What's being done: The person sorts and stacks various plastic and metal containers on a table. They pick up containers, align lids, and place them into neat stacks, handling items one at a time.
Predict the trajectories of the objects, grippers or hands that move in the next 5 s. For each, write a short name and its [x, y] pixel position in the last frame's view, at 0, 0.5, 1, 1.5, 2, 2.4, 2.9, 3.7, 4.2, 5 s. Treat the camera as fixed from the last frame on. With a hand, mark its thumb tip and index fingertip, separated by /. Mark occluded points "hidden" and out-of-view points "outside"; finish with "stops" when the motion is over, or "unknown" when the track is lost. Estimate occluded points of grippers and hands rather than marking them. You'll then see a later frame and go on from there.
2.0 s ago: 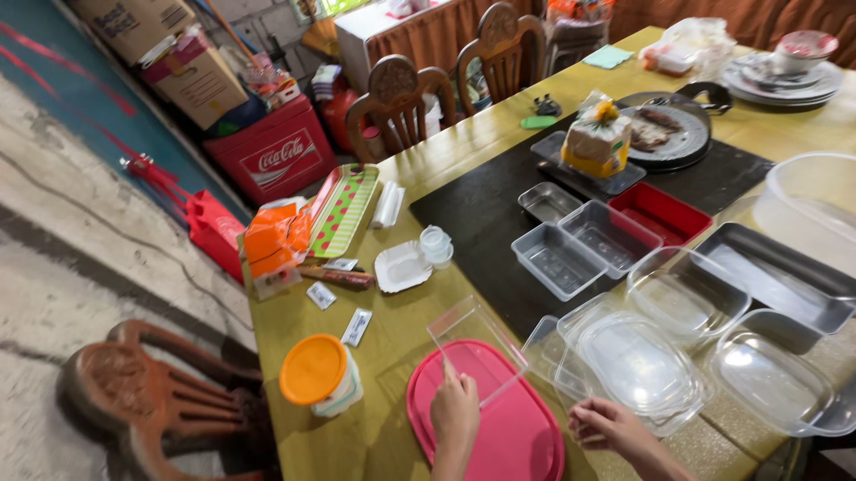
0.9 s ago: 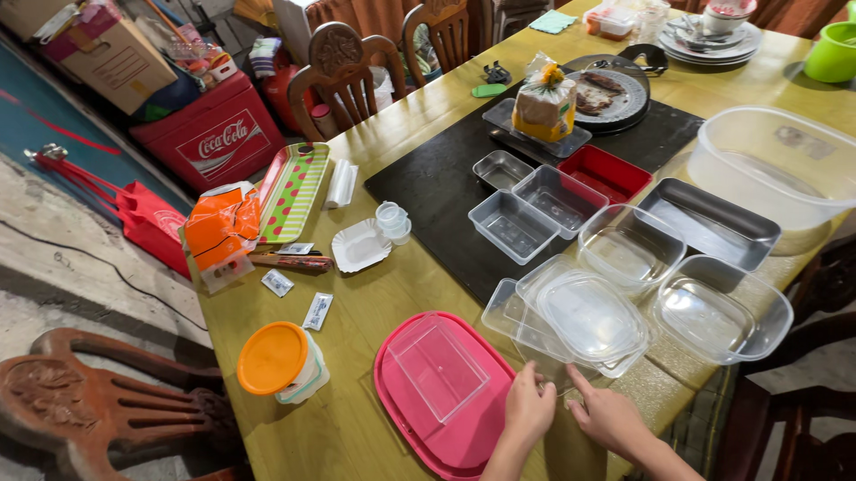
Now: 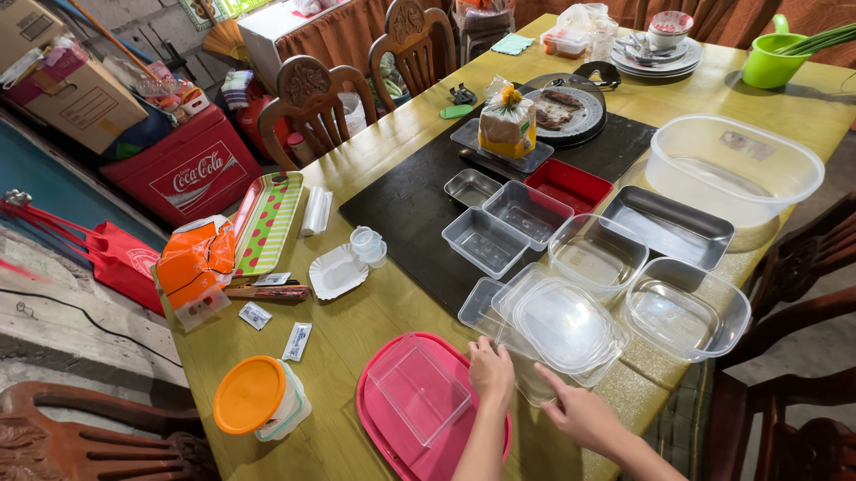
clear sharp-cornered plastic box: [419, 391] [419, 391] [419, 391] [419, 391] [419, 391] [424, 398] [420, 395] [417, 384] [420, 383] [421, 410]
clear sharp-cornered lid: [527, 358] [522, 353] [525, 360] [514, 349] [473, 374] [424, 392] [421, 391] [416, 380] [419, 379] [420, 405]
left hand: [501, 345]/[490, 342] [500, 347]/[492, 343] [504, 366]/[491, 345] [486, 331]/[479, 329] [434, 373]/[432, 361] [400, 394]/[380, 380] [394, 395]/[382, 385] [414, 358]/[409, 336] [421, 349]/[418, 331] [388, 370]/[381, 361]
right hand: [546, 408]/[541, 363] [527, 395]/[522, 357] [539, 397]/[541, 350] [536, 365]/[542, 360] [489, 352]/[496, 360] [445, 368]/[445, 350] [442, 371]/[444, 352] [404, 432]/[407, 378] [405, 429]/[408, 374] [455, 443]/[403, 372]

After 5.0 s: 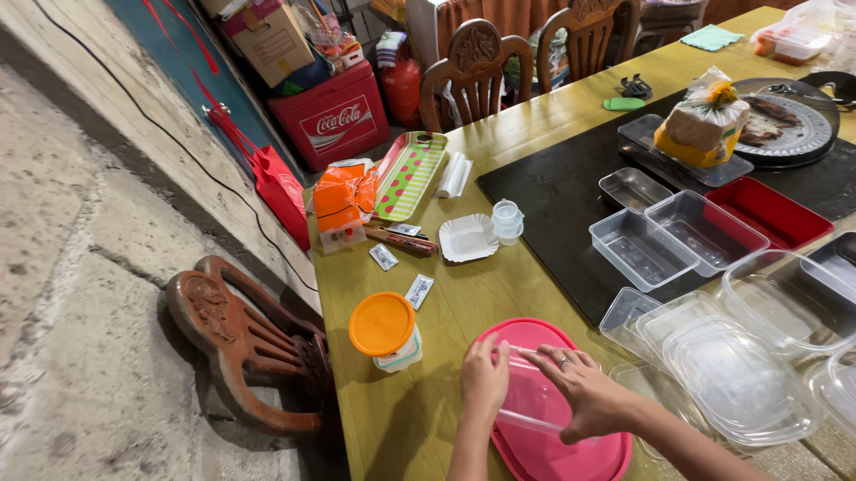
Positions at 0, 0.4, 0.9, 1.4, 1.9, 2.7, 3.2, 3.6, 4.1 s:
clear sharp-cornered plastic box: [538, 393] [544, 398] [549, 401] [430, 418] [394, 432] [415, 364] [427, 334] [420, 348] [417, 362]
clear sharp-cornered lid: [538, 387] [542, 392] [548, 393] [435, 412] [402, 427] [421, 358] [430, 328] [423, 343] [420, 358]
small container stack with round orange lid: [387, 331] [387, 331] [387, 331] [387, 331] [392, 326] [411, 307] [411, 313] [393, 320] [382, 329]
left hand: [506, 343]/[495, 333] [508, 357]/[497, 356] [504, 355]/[498, 350] [420, 422]/[393, 428] [358, 434]/[365, 433] [382, 363]/[377, 365] [399, 333]/[395, 340] [397, 347]/[391, 341] [383, 360]/[387, 348]
right hand: [570, 438]/[525, 350] [546, 436]/[567, 347] [597, 360]/[578, 364] [477, 392]/[469, 398] [394, 374]/[432, 325] [400, 346]/[444, 311] [398, 354]/[439, 319] [382, 359]/[420, 320] [367, 367]/[420, 327]

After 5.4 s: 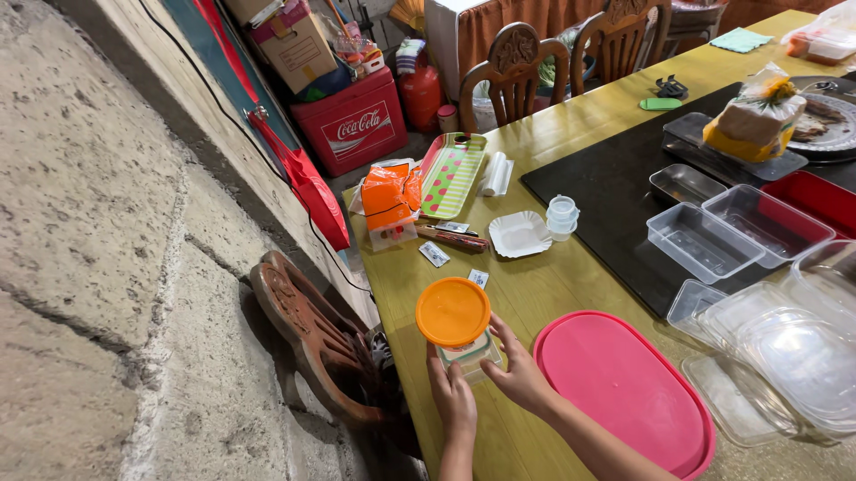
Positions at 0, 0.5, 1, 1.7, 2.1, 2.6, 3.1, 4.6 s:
translucent rectangular tub: [705, 242] [705, 242] [705, 242] [701, 230] [693, 241] [629, 355] [658, 355] [650, 354]
translucent rounded rectangular lid: [701, 313] [701, 313] [701, 313] [701, 313] [701, 313] [701, 313] [710, 316] [642, 351]
left hand: [451, 362]/[432, 336] [545, 367]/[519, 343] [704, 335]/[680, 315] [683, 258]/[676, 267] [660, 279]/[657, 289] [598, 386]/[591, 394] [629, 366]/[603, 350] [610, 357]/[584, 336]
right hand: [482, 363]/[489, 310] [572, 363]/[573, 331] [773, 399]/[766, 378] [787, 397]/[773, 383] [760, 385]/[751, 378] [706, 365]/[713, 348] [697, 349]/[699, 347] [662, 330]/[657, 320]

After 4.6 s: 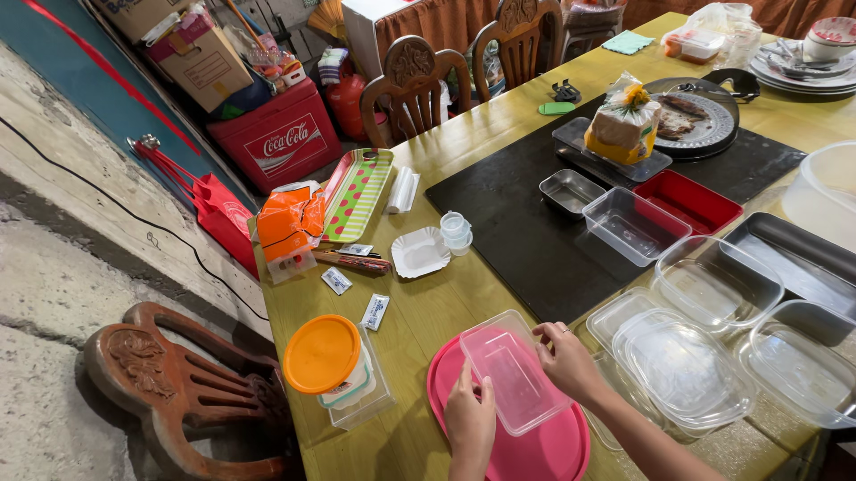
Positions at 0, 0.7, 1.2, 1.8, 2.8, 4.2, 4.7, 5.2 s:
translucent rectangular tub: [514, 377] [509, 371] [509, 371] [506, 369] [510, 372] [502, 361] [494, 347] [493, 345]
translucent rounded rectangular lid: [516, 370] [510, 367] [510, 367] [508, 367] [513, 371] [503, 360] [496, 346] [496, 345]
left hand: [487, 380]/[468, 359] [477, 376]/[465, 359] [501, 344]/[487, 320] [510, 338]/[502, 310] [499, 336]/[480, 320] [500, 350]/[485, 319] [493, 335]/[476, 309] [492, 332]/[475, 306]
right hand: [538, 345]/[536, 335] [531, 341]/[529, 332] [533, 345]/[530, 332] [531, 352]/[527, 329] [519, 357]/[511, 328] [506, 351]/[501, 317] [496, 333]/[491, 303] [498, 329]/[498, 296]

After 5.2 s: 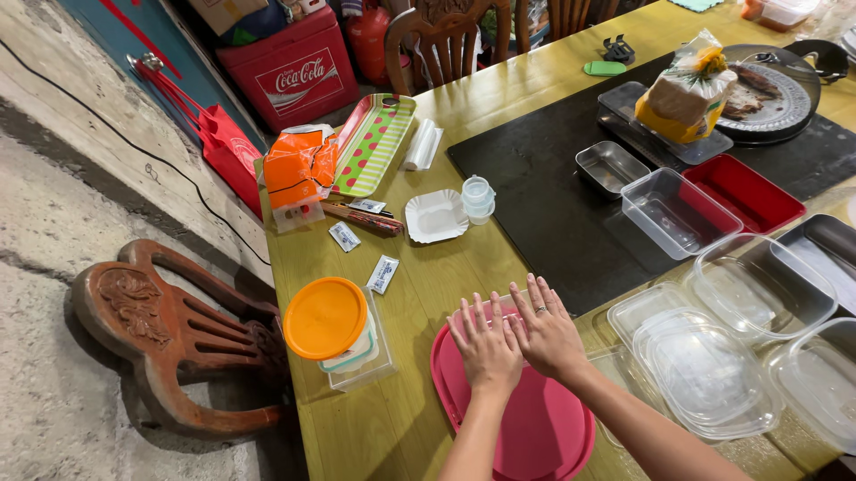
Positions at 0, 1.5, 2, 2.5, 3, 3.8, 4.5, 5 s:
clear sharp-cornered plastic box: [356, 347] [356, 347] [356, 347] [356, 347] [356, 347] [356, 347] [356, 347] [366, 363]
clear sharp-cornered lid: [353, 342] [353, 342] [353, 342] [353, 342] [353, 342] [353, 342] [353, 342] [362, 357]
translucent rectangular tub: [508, 342] [524, 346] [555, 361] [586, 391] [577, 408] [506, 372] [416, 464] [416, 464]
translucent rounded rectangular lid: [508, 337] [524, 340] [558, 355] [584, 386] [564, 410] [505, 366] [417, 460] [417, 460]
left hand: [506, 323]/[491, 293] [501, 299]/[496, 308] [519, 305]/[526, 334] [538, 324]/[538, 328] [557, 338]/[535, 341] [518, 427]/[467, 383] [360, 454]/[370, 454] [312, 342]/[337, 327]
right hand: [512, 320]/[516, 285] [523, 271]/[534, 289] [564, 289]/[583, 311] [615, 310]/[587, 336] [598, 354]/[592, 375] [583, 360]/[546, 377] [458, 452]/[465, 446] [395, 313]/[392, 315]

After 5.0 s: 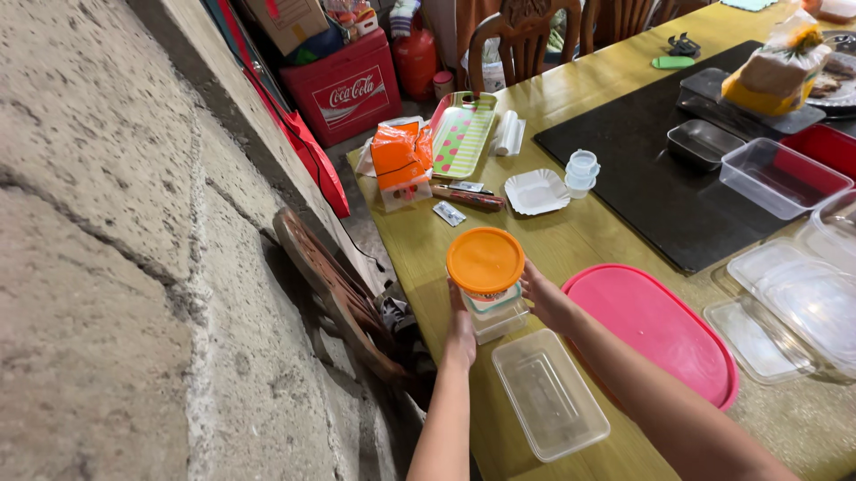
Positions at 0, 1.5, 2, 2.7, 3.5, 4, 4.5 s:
clear sharp-cornered plastic box: [492, 307] [561, 402] [529, 361] [480, 282] [465, 272] stops
clear sharp-cornered lid: [491, 301] [561, 397] [529, 356] [479, 277] [463, 266] stops
small container stack with round orange lid: [486, 270] [568, 373] [527, 331] [472, 251] [450, 241] stops
translucent rectangular tub: [550, 395] [560, 410] [531, 369] [485, 296] [468, 284] stops
translucent rounded rectangular lid: [550, 391] [560, 405] [531, 364] [484, 291] [467, 279] stops
left hand: [449, 284]/[455, 281] [509, 394]/[510, 394] [483, 369]/[497, 370] [443, 299]/[461, 301] [528, 318]/[524, 314] [693, 267]/[684, 264] [704, 250]/[699, 250]
right hand: [525, 257]/[508, 268] [634, 357]/[605, 360] [591, 339]/[574, 339] [529, 274]/[510, 286] [595, 293]/[581, 292] [760, 233]/[766, 209] [751, 219]/[761, 203]

